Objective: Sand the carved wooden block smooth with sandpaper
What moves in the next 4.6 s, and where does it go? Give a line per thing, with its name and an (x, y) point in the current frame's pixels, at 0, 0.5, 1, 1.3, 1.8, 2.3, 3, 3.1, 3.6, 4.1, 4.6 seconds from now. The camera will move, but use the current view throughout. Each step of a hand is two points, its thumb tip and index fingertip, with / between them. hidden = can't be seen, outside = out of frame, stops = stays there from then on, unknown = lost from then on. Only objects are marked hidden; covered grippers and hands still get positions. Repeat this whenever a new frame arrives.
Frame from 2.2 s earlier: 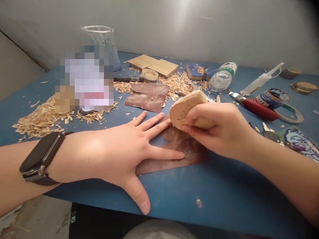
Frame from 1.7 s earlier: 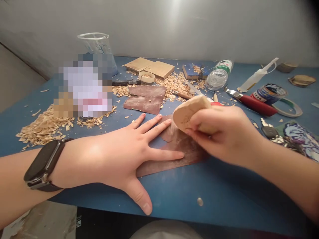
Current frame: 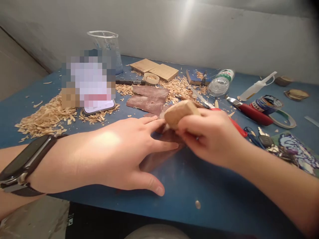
carved oval wooden block: (182, 115) (180, 124) (178, 124) (179, 122) (180, 114) (186, 106) (191, 109) (183, 119) (183, 124) (193, 114) (182, 119)
left hand: (164, 189)/(180, 148) (159, 195)/(181, 145) (161, 186)/(176, 148) (161, 186)/(175, 144) (159, 177)/(177, 142) (161, 174)/(178, 145) (161, 174)/(179, 144) (160, 172)/(180, 144) (160, 170)/(177, 144) (158, 168)/(176, 143) (157, 168)/(175, 142)
right hand: (186, 129)/(189, 137) (187, 129)/(190, 137) (186, 129)/(187, 137) (187, 128)/(191, 134) (185, 128)/(188, 134) (182, 126)/(186, 133) (188, 130)/(194, 138) (190, 131)/(195, 139) (194, 132)/(197, 142) (194, 133)/(200, 143) (191, 130)/(194, 140)

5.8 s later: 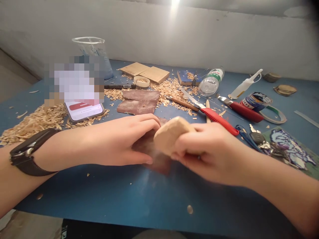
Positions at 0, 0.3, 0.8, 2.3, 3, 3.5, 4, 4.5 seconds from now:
carved oval wooden block: (173, 135) (179, 127) (177, 133) (171, 142) (167, 153) (169, 144) (169, 146) (169, 151)
pointed reddish-brown sandpaper sheet: (152, 147) (154, 148) (152, 148) (147, 149) (145, 146) stops
left hand: (152, 157)/(157, 139) (151, 157)/(162, 141) (149, 158)/(162, 141) (148, 160)/(162, 142) (150, 159)/(161, 143) (150, 159)/(165, 141) (154, 157)/(160, 141) (153, 157)/(162, 140)
right hand: (182, 148)/(186, 159) (183, 147)/(187, 159) (184, 151)/(190, 161) (182, 152)/(189, 161) (183, 160)/(192, 170) (181, 155)/(192, 160) (184, 158)/(193, 165) (182, 163)/(195, 168)

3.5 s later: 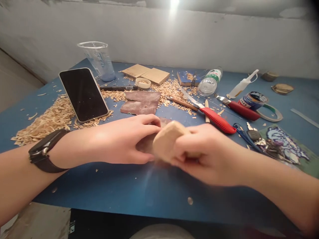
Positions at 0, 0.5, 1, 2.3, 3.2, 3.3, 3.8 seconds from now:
carved oval wooden block: (171, 141) (171, 143) (171, 147) (176, 138) (178, 130) (183, 118) (176, 120)
pointed reddish-brown sandpaper sheet: (149, 143) (149, 142) (149, 142) (143, 147) (147, 143) stops
left hand: (154, 155)/(167, 139) (157, 153)/(162, 139) (156, 153)/(164, 138) (102, 72)/(95, 82) (182, 220)/(161, 183) (182, 221)/(162, 184) (162, 200)/(174, 174)
right hand: (182, 150)/(193, 154) (185, 154)/(193, 159) (183, 157)/(196, 161) (179, 156)/(192, 151) (178, 142)/(190, 143) (180, 136)/(188, 140) (178, 138)/(182, 144)

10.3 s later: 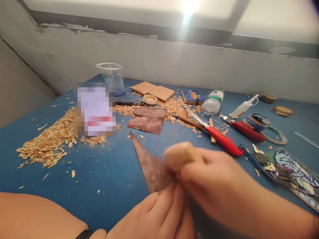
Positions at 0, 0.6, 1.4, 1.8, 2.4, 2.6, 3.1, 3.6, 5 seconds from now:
carved oval wooden block: (182, 157) (181, 150) (186, 137) (189, 130) (193, 137) (185, 158) (199, 129) (195, 139) (196, 145)
pointed reddish-brown sandpaper sheet: (159, 174) (165, 175) (164, 173) (170, 169) (170, 170) (164, 174) (172, 171) (164, 170) (172, 193)
left hand: (180, 218)/(187, 203) (175, 219)/(185, 201) (177, 217)/(185, 202) (181, 214)/(184, 200) (177, 216)/(183, 205) (179, 219)/(184, 204) (172, 218)/(181, 204) (166, 219)/(177, 203) (185, 163)/(161, 158)

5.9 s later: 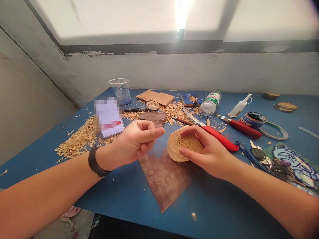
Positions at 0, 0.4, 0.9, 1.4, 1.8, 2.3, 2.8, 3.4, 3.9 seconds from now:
carved oval wooden block: (184, 145) (184, 145) (183, 148) (183, 145) (169, 145) (171, 148) (171, 154) (181, 153) (194, 132)
pointed reddish-brown sandpaper sheet: (165, 174) (165, 174) (165, 174) (165, 174) (165, 174) (165, 174) (165, 174) (165, 174) (168, 163)
left hand: (171, 130)/(147, 141) (136, 102)/(141, 143) (135, 103)/(176, 121) (165, 128)/(174, 130) (172, 152)/(171, 132) (170, 151)/(166, 143) (178, 164)/(168, 156) (172, 154)/(158, 153) outside/(192, 193)
right hand: (179, 150)/(181, 137) (179, 149)/(180, 138) (179, 149)/(178, 139) (180, 153)/(179, 130) (232, 109)/(176, 119) (217, 121)/(167, 125) (176, 180)/(168, 135) (182, 159)/(177, 129) (194, 137)/(191, 128)

